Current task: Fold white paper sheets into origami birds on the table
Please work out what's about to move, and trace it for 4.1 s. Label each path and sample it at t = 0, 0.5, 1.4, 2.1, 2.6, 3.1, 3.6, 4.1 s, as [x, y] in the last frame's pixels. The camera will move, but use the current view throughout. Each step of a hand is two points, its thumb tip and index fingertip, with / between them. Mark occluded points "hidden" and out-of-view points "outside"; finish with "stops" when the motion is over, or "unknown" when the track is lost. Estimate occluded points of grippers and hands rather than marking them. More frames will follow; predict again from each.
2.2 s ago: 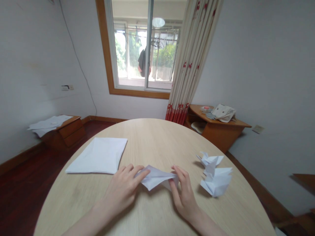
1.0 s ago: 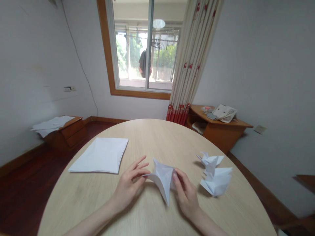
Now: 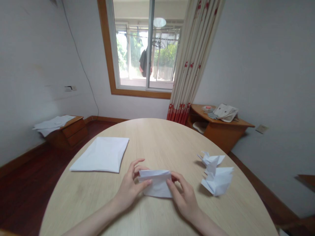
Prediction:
folded white paper: [157, 182] [158, 172] [158, 193] [152, 209] [157, 192] [158, 185] stops
left hand: [150, 179]/[145, 162] [149, 173]/[148, 174] [152, 176]/[151, 182] [151, 178]/[149, 187] [153, 181]/[153, 179] [146, 177]/[153, 171] [148, 177]/[153, 170] [159, 204]/[156, 166]
right hand: [170, 181]/[166, 176] [168, 177]/[170, 175] [161, 190]/[164, 166] [158, 188]/[158, 193] [165, 177]/[164, 184] [168, 176]/[165, 173] [158, 201]/[154, 175] [160, 195]/[157, 177]

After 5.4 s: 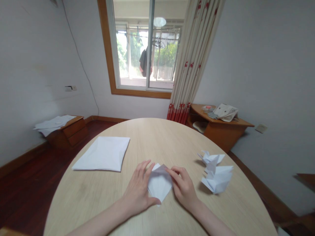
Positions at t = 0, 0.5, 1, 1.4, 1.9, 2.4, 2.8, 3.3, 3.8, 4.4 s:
folded white paper: [160, 184] [159, 184] [159, 185] [159, 182] [160, 181] [159, 180] [159, 179] stops
left hand: [159, 204]/[155, 164] [159, 207]/[154, 167] [157, 206]/[155, 168] [163, 206]/[158, 172] [162, 209]/[158, 177] [162, 210]/[157, 177] [162, 207]/[157, 178] [163, 204]/[156, 180] [162, 204]/[156, 181] [151, 191]/[157, 185]
right hand: [174, 177]/[164, 169] [171, 178]/[162, 169] [172, 180]/[162, 178] [171, 177]/[163, 166] [170, 178]/[162, 166] [170, 178]/[161, 169] [170, 178]/[161, 169] [169, 179]/[162, 170] [169, 179]/[162, 170] [172, 176]/[164, 166]

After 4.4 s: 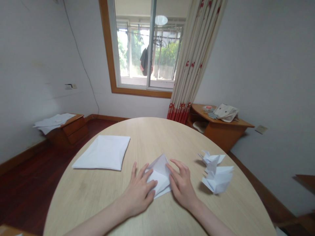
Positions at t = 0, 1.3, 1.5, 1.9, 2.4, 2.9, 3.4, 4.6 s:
left hand: [151, 190]/[158, 185] [156, 189]/[156, 189] [155, 189]/[156, 189] [153, 191]/[156, 188] [154, 191]/[159, 190] [151, 188]/[160, 189] [151, 181]/[156, 184] [149, 190]/[155, 188]
right hand: [173, 176]/[165, 165] [167, 183]/[167, 186] [165, 185]/[166, 188] [164, 185]/[163, 186] [164, 184]/[159, 180] [167, 182]/[162, 179] [163, 181]/[160, 182] [167, 191]/[157, 186]

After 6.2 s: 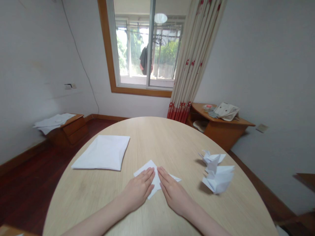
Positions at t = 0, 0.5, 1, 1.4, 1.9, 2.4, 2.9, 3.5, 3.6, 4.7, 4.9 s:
left hand: [152, 185]/[157, 174] [152, 188]/[157, 179] [153, 186]/[156, 185] [152, 183]/[156, 183] [154, 182]/[154, 182] [152, 183]/[155, 182] [150, 182]/[154, 182] [153, 188]/[159, 183] [154, 189]/[159, 184] [154, 184]/[156, 178] [154, 184]/[157, 181]
right hand: [162, 184]/[155, 172] [162, 186]/[154, 175] [160, 189]/[154, 185] [162, 181]/[161, 186] [162, 181]/[162, 184] [164, 182]/[161, 179] [164, 182]/[156, 173] [163, 184]/[154, 175] [163, 184]/[154, 175] [164, 185]/[157, 186] [164, 184]/[157, 187]

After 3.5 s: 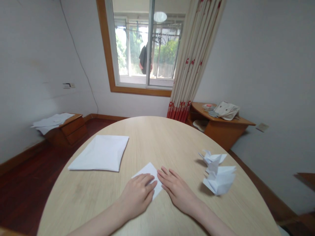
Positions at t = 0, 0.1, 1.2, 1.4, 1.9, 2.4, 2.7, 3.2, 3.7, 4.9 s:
left hand: [152, 190]/[158, 185] [153, 191]/[158, 185] [153, 186]/[155, 179] [153, 185]/[157, 182] [154, 187]/[156, 183] [149, 186]/[155, 180] [148, 184]/[152, 181] [153, 189]/[154, 185] [155, 196]/[155, 186] [152, 189]/[157, 190]
right hand: [162, 185]/[153, 176] [163, 185]/[153, 176] [164, 187]/[156, 188] [163, 186]/[156, 189] [165, 185]/[155, 183] [165, 190]/[154, 187] [163, 190]/[155, 190] [164, 193]/[157, 194] [162, 190]/[157, 193] [164, 188]/[155, 186]

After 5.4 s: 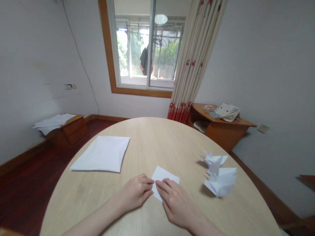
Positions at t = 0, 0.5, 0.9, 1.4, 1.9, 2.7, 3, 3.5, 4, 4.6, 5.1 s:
folded white paper: [159, 182] [155, 185] [155, 185] [156, 182] [157, 176] [159, 178] [159, 184] [158, 191] stops
left hand: [152, 190]/[154, 194] [152, 192]/[154, 198] [147, 184]/[153, 182] [149, 187]/[155, 185] [152, 185]/[155, 184] [150, 180]/[154, 182] [153, 179]/[155, 180] [152, 180]/[151, 168] [150, 182]/[152, 177] [152, 187]/[156, 182] [157, 218]/[157, 182]
right hand: [164, 199]/[154, 188] [158, 195]/[155, 189] [159, 193]/[155, 188] [165, 191]/[155, 187] [165, 187]/[157, 183] [170, 186]/[164, 183] [169, 183]/[165, 180] [165, 181]/[162, 174] [166, 184]/[159, 178] [163, 190]/[153, 181] [160, 224]/[154, 182]

